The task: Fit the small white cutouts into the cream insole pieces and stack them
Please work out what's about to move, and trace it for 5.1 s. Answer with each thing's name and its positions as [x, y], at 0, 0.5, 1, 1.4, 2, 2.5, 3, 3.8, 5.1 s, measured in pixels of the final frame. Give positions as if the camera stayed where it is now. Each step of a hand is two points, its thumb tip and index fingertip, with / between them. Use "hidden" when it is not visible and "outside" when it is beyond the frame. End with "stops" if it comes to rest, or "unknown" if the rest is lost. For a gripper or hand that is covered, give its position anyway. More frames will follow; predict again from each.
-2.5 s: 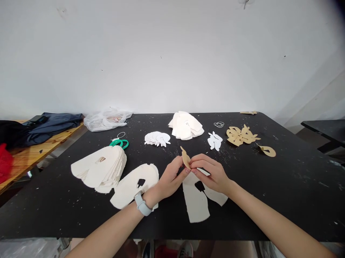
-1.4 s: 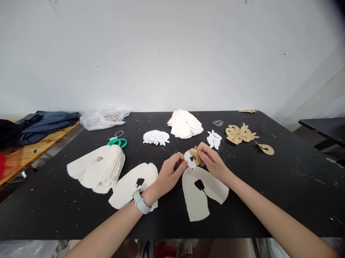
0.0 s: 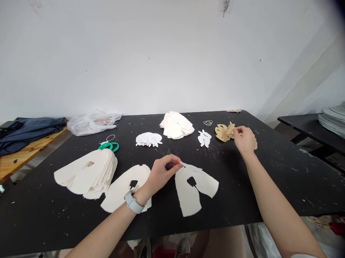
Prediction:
small white horseshoe cutout: [191, 168] [189, 176] [187, 170] [185, 166] [190, 158] [188, 171] [183, 187] [188, 191] [185, 195]
cream U-shaped insole piece: [191, 185] [191, 185] [191, 185] [191, 185] [191, 186] [183, 199] [183, 202] [184, 196] [184, 196]
left hand: [182, 164]/[182, 166] [182, 170]/[185, 169] [177, 164]/[179, 163] [174, 162]/[176, 161] [180, 174]/[180, 172] [163, 190]/[171, 199] [177, 195]/[175, 200] [179, 197]/[181, 195] [180, 200]/[180, 212]
right hand: [235, 131]/[234, 132] [212, 135]/[210, 137] [194, 165]/[194, 167] [193, 165]/[193, 169] [197, 158]/[200, 160] [198, 172]/[201, 178] [193, 190]/[198, 199] [198, 197]/[198, 205] [193, 196]/[195, 207]

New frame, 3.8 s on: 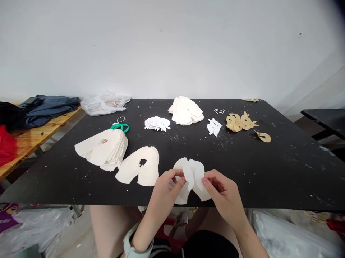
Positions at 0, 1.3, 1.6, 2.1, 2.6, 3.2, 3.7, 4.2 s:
left hand: [184, 177]/[186, 176] [185, 180]/[184, 190] [185, 181]/[183, 190] stops

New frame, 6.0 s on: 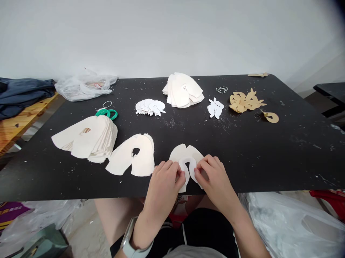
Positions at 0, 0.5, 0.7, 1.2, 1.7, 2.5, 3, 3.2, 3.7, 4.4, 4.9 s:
cream U-shaped insole piece: [187, 165] [187, 165] [187, 165] [187, 165] [187, 165] [187, 165] [187, 165] [187, 165] [185, 166] [193, 171] [184, 162]
left hand: [181, 171]/[179, 180] [182, 172]/[179, 181] [182, 172]/[178, 182] [183, 173]/[178, 182] [182, 173]/[178, 181] [186, 180]/[182, 175] [183, 175]/[185, 163] [186, 178]/[189, 157] [172, 177]/[176, 160] [170, 178]/[173, 159] [167, 159]/[171, 151]
right hand: [197, 169]/[199, 177] [197, 169]/[201, 178] [197, 169]/[202, 179] [196, 169]/[201, 179] [197, 169]/[201, 179] [195, 175]/[201, 182] [199, 173]/[195, 167] [196, 177]/[189, 158] [188, 194]/[183, 169] [223, 162]/[219, 149] [210, 171]/[209, 162]

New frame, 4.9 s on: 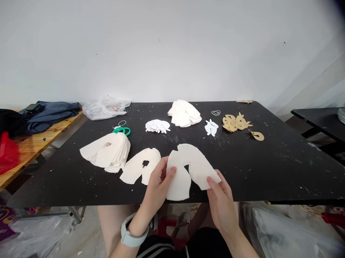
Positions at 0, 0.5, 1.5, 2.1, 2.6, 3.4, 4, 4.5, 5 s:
left hand: [175, 166]/[177, 161] [187, 174]/[182, 158] [187, 174]/[185, 161] [185, 170]/[189, 167] [187, 166]/[184, 170] [186, 165]/[184, 170] [183, 166]/[186, 170] [182, 167]/[182, 168] [182, 168]/[185, 170]
right hand: [208, 176]/[207, 170] [208, 177]/[207, 170] [204, 165]/[200, 162] [193, 162]/[192, 165] [188, 163]/[191, 167] [187, 163]/[193, 166] [190, 165]/[196, 170] [190, 165]/[190, 169] [190, 167]/[190, 170]

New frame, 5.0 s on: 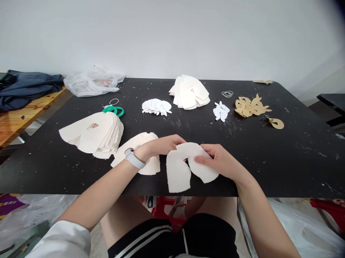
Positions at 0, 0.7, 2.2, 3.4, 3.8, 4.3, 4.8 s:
cream U-shaped insole piece: [186, 161] [186, 160] [187, 162] [191, 155] [189, 150] [189, 151] [198, 136]
left hand: [185, 157]/[188, 160] [185, 158]/[185, 157] [186, 158]/[191, 161] [195, 150]/[192, 155] [195, 145]/[192, 149] [195, 145]/[191, 149] [196, 145]/[196, 133]
right hand: [194, 157]/[194, 159] [195, 158]/[195, 159] [195, 152]/[193, 154] [199, 148]/[192, 151] [196, 153]/[195, 158] [195, 156]/[195, 160] [203, 143]/[201, 145]

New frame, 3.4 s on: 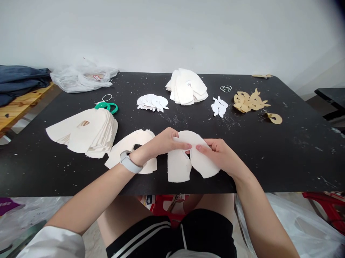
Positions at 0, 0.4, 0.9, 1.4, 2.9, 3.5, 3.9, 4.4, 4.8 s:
small white horseshoe cutout: hidden hidden hidden hidden hidden [198, 139] [196, 130] [193, 133] [190, 138]
cream U-shaped insole piece: [189, 153] [187, 147] [186, 148] [196, 133] [205, 120] [197, 134] [196, 128] [193, 132] [191, 136]
left hand: [192, 147]/[189, 153] [193, 142]/[190, 146] [193, 142]/[189, 146] [194, 142]/[194, 129] [190, 132]/[186, 121] [191, 133]/[201, 128] [186, 125]/[193, 122] [191, 141]/[192, 135] [187, 149]/[183, 147]
right hand: [196, 145]/[189, 148] [194, 150]/[193, 155] [193, 153]/[193, 157] [201, 140]/[199, 142] [208, 132]/[208, 133] [222, 134]/[216, 126] [203, 138]/[198, 132] [204, 137]/[204, 129] [198, 144]/[189, 142]

